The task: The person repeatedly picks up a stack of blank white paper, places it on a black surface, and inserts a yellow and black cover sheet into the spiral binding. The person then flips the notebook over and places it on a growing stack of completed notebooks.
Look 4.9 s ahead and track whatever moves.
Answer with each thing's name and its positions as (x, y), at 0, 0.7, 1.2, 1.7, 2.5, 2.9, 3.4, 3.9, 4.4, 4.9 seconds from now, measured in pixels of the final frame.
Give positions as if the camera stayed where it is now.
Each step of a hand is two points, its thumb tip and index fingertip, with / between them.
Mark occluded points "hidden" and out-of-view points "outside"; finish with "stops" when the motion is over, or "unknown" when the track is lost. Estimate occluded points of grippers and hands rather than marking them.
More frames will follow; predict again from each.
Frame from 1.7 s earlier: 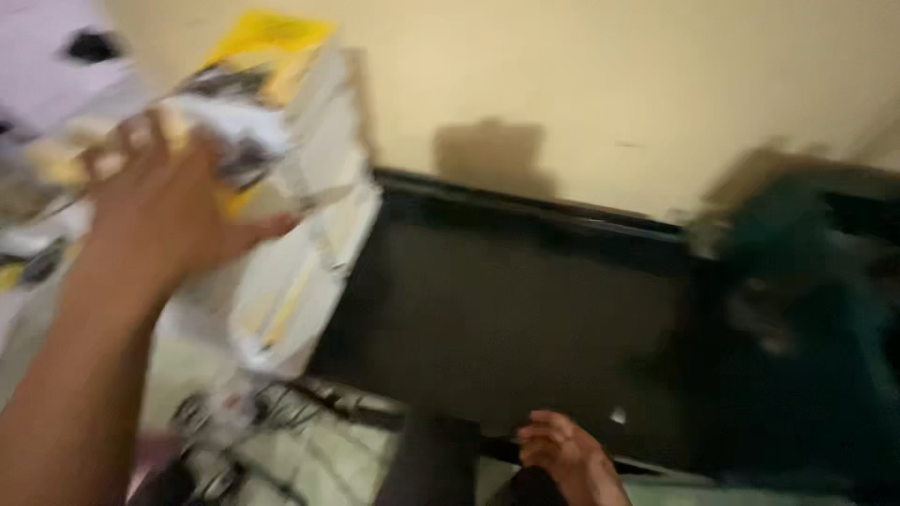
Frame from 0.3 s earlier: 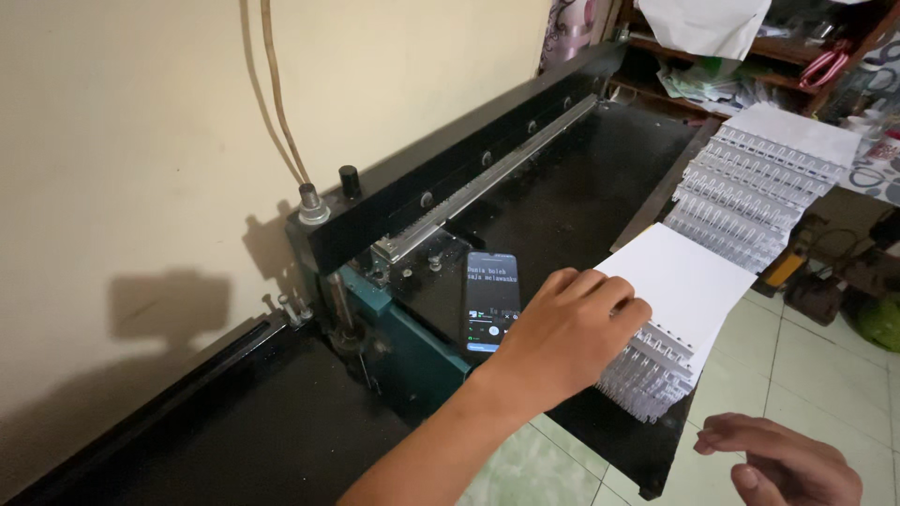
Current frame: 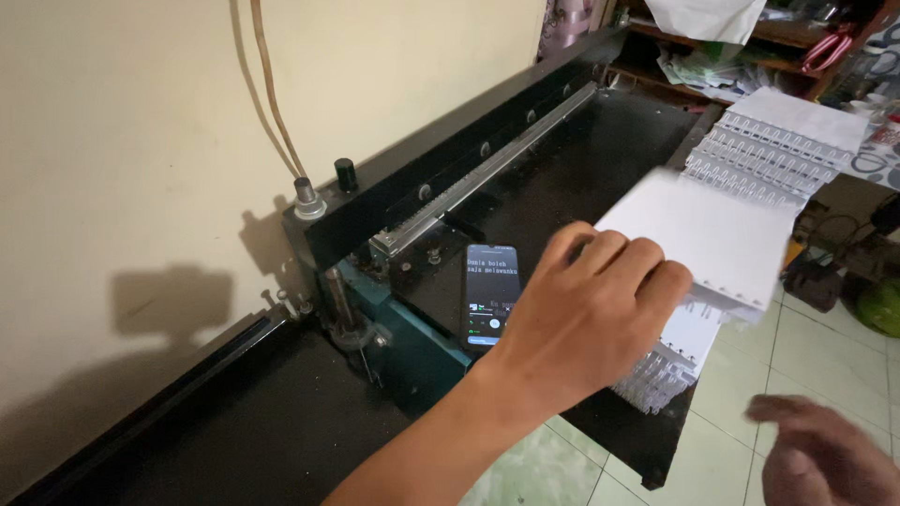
spiral notebook with yellow and black cover: (689, 242) (464, 490) outside outside outside outside outside (161, 488) (151, 496) (154, 498)
left hand: (659, 275)/(657, 297) outside outside outside outside outside outside outside outside outside
right hand: (786, 453)/(781, 426) outside/(449, 475) outside outside outside outside outside outside/(203, 485) outside/(219, 442) outside/(227, 450)

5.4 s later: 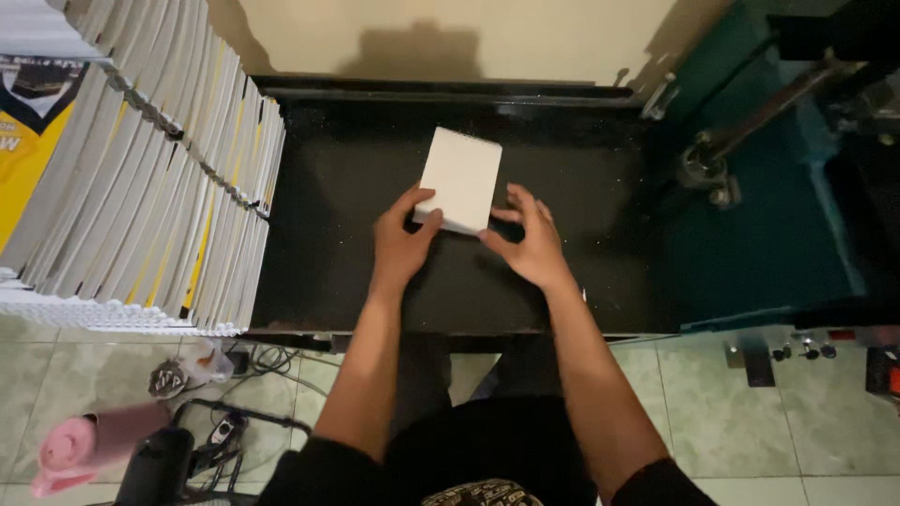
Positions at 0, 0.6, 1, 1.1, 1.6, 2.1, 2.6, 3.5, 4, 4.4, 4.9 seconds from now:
spiral notebook with yellow and black cover: (458, 180) (526, 247) (538, 245) (542, 251) (542, 275) (541, 272) (544, 270) (533, 310) (463, 243) stops
left hand: (441, 225)/(434, 199) (514, 311)/(537, 318) (508, 309)/(524, 327) (518, 320)/(531, 340) (520, 349)/(545, 311) (508, 339)/(532, 313) (497, 335)/(531, 310) (509, 270)/(519, 237) (470, 264)/(460, 220) (464, 255)/(440, 208) (466, 257)/(460, 238)
right hand: (481, 245)/(510, 197) (552, 247)/(553, 211) (572, 250)/(566, 211) (572, 254)/(566, 212) (571, 269)/(563, 217) (568, 270)/(558, 212) (568, 270)/(560, 212) (554, 331)/(544, 262) (528, 278)/(545, 228) (485, 264)/(494, 228) (478, 255)/(484, 229)

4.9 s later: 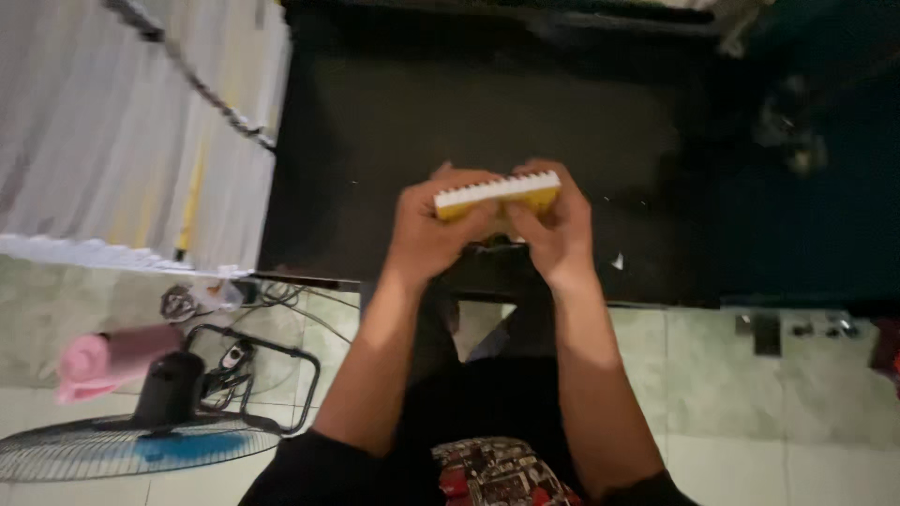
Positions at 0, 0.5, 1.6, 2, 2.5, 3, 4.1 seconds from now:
spiral notebook with yellow and black cover: (495, 204) (499, 191) (285, 112) outside outside outside hidden
left hand: (500, 215)/(495, 193) (463, 206)/(417, 188) (316, 335)/(173, 120) outside (15, 79)/outside (58, 105)/outside outside
right hand: (511, 212)/(521, 183) (511, 215)/(518, 202) (580, 191)/(563, 179) (560, 202)/(552, 189) (565, 203)/(552, 192) (561, 204)/(548, 193) outside

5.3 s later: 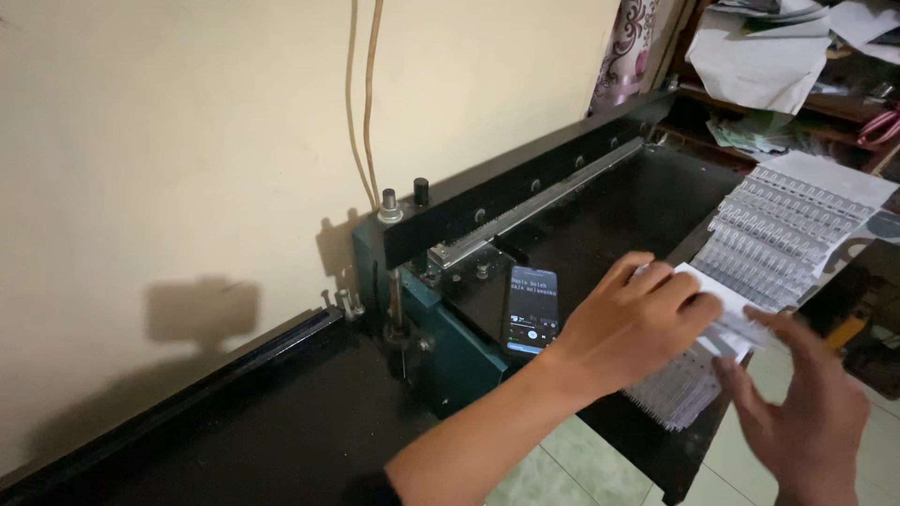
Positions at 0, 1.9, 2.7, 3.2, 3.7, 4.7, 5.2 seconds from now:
spiral notebook with yellow and black cover: (714, 306) outside (245, 487) (221, 447) (220, 449) (291, 464) (308, 493)
left hand: (695, 301)/(696, 319) outside outside (234, 498)/(226, 479) outside/(222, 486) outside outside
right hand: (721, 363)/(756, 315) outside outside/(285, 493) (263, 476)/(259, 451) (269, 479)/(269, 450) (318, 496)/(306, 453) outside/(308, 447)

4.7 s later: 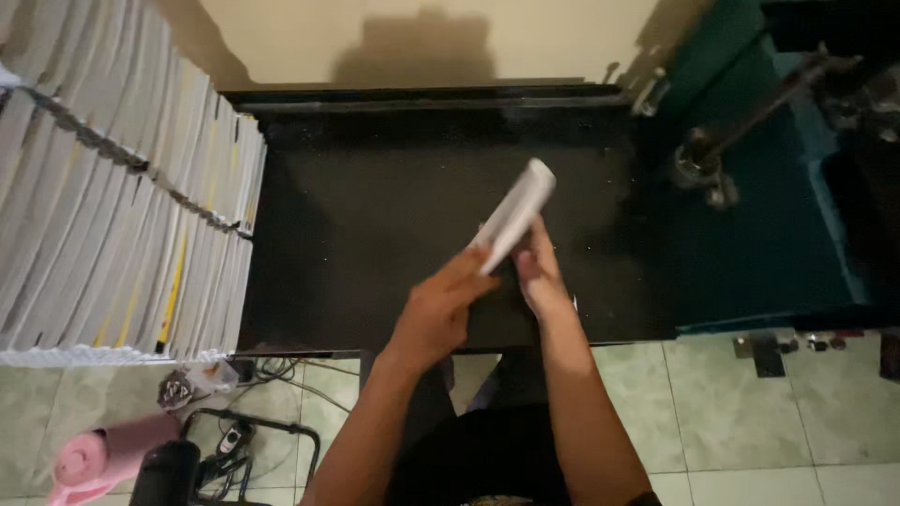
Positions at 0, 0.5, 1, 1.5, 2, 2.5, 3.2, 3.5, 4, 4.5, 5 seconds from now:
spiral notebook with yellow and black cover: (512, 218) (513, 253) (509, 248) (499, 255) (500, 260) (485, 255) (475, 324) (478, 338) (461, 300) (471, 290) (468, 287)
left hand: (475, 296)/(499, 289) (464, 305)/(479, 305) (452, 283)/(458, 253) (453, 298)/(447, 259) (425, 211)/(419, 196) (441, 248)/(404, 210) (420, 325)/(468, 254) (450, 345)/(466, 290) (471, 309)/(447, 273) (447, 285)/(418, 231) (455, 280)/(435, 239)
right hand: (517, 261)/(515, 217) (498, 293)/(526, 213) (484, 284)/(522, 210) (480, 298)/(503, 235) (473, 303)/(501, 227) (460, 333)/(509, 206) (481, 380)/(474, 269) (500, 394)/(451, 324) (473, 338)/(500, 249) (484, 290)/(519, 241) (475, 286)/(496, 255)

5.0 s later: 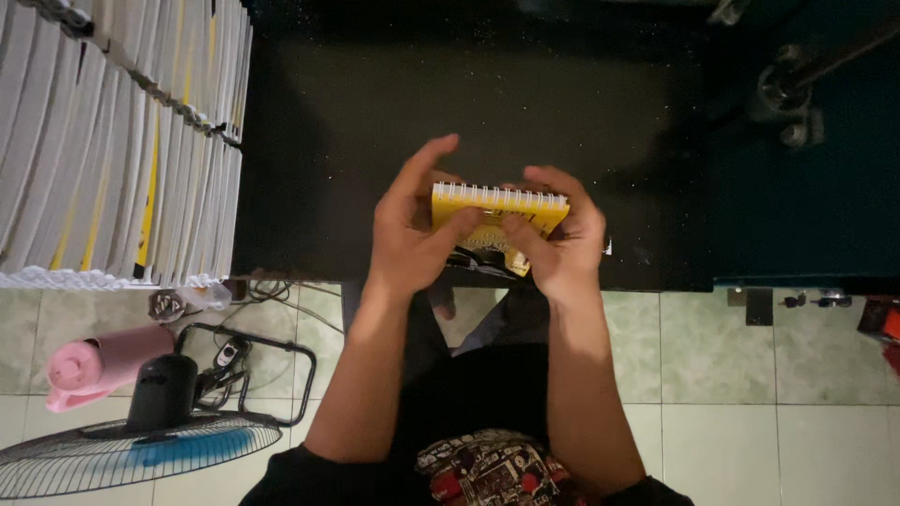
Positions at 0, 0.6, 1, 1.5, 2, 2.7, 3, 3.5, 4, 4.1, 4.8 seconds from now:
spiral notebook with yellow and black cover: (495, 228) (492, 228) (492, 232) (451, 211) (395, 211) (112, 389) outside (426, 230) (465, 278) (461, 275) outside
left hand: (483, 219)/(463, 168) (477, 225)/(469, 191) (482, 235)/(473, 219) (422, 214)/(375, 182) (490, 274)/(399, 206) outside/(64, 374) outside (361, 311)/(391, 266) (462, 424)/(405, 328) (472, 428)/(389, 321) outside
right hand: (501, 227)/(529, 191) (507, 225)/(515, 207) (492, 243)/(502, 223) (471, 264)/(486, 256) (455, 261)/(427, 239) (475, 219)/(477, 211) (474, 235)/(482, 192) (477, 265)/(487, 230) (499, 282)/(475, 234) (494, 269)/(464, 215) (483, 216)/(495, 210)

